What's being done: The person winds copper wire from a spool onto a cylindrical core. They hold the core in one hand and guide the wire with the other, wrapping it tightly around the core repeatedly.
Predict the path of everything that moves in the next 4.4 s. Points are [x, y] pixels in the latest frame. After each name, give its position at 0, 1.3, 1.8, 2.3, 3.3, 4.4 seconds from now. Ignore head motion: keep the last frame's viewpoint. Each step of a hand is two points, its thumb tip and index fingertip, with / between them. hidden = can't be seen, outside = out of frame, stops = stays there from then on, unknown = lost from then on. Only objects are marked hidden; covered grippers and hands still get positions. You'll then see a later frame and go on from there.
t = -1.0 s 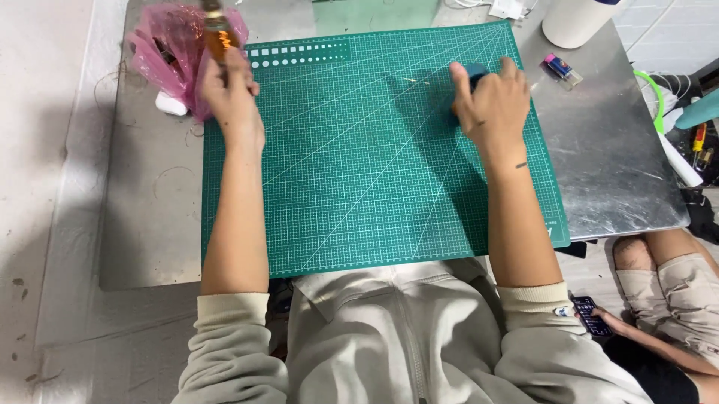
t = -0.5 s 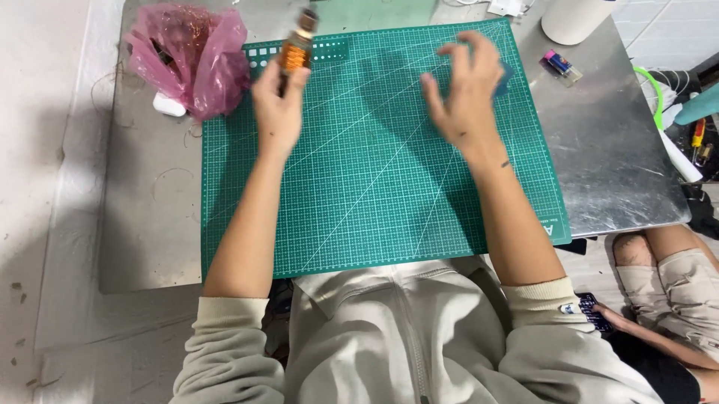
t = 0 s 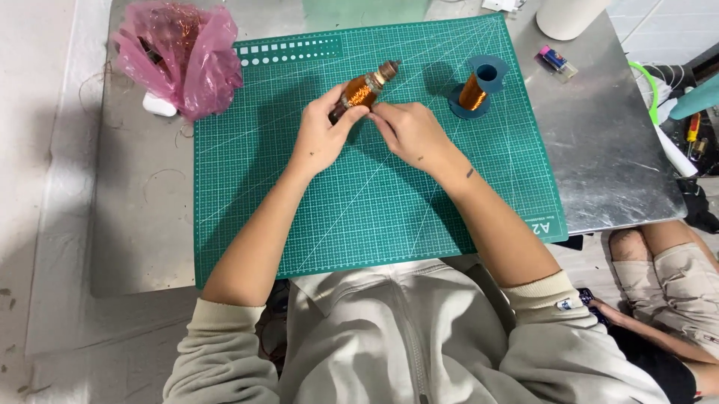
copper-wound cylindrical core: [359, 92] [357, 92] [384, 135] [369, 96] [359, 85] [362, 122]
left hand: [364, 106]/[359, 84] [359, 108]/[351, 76] [374, 152]/[384, 118] [371, 114]/[369, 80] [362, 97]/[365, 74] [363, 135]/[356, 115]
right hand: [375, 116]/[373, 123] [374, 127]/[369, 133] [393, 105]/[388, 115] [385, 112]/[392, 129] [383, 119]/[377, 131] [377, 119]/[372, 127]

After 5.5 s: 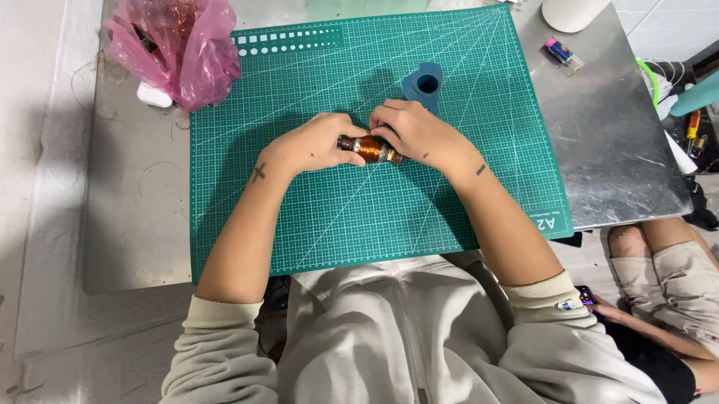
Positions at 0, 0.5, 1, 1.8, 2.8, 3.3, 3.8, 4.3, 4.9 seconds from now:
copper-wound cylindrical core: [370, 148] [370, 147] [373, 144] [374, 141] [268, 66] [281, 75] stops
blue spool of copper wire: [421, 93] [421, 93] [421, 93] [419, 99] [481, 109] stops
left hand: [363, 162]/[365, 137] [364, 166]/[366, 129] [366, 162]/[369, 127] [367, 152]/[377, 133] [278, 71]/[263, 75] [294, 87]/[270, 82] [299, 80]/[266, 58] [254, 75]/[227, 43] [269, 83]/[251, 117]
right hand: [375, 132]/[374, 130] [377, 129]/[376, 125] [383, 131]/[367, 115] [400, 90]/[423, 113] [467, 68]/[502, 113] [463, 73]/[504, 109] [462, 74]/[498, 109] [514, 14]/[543, 69] [523, 97]/[532, 90]

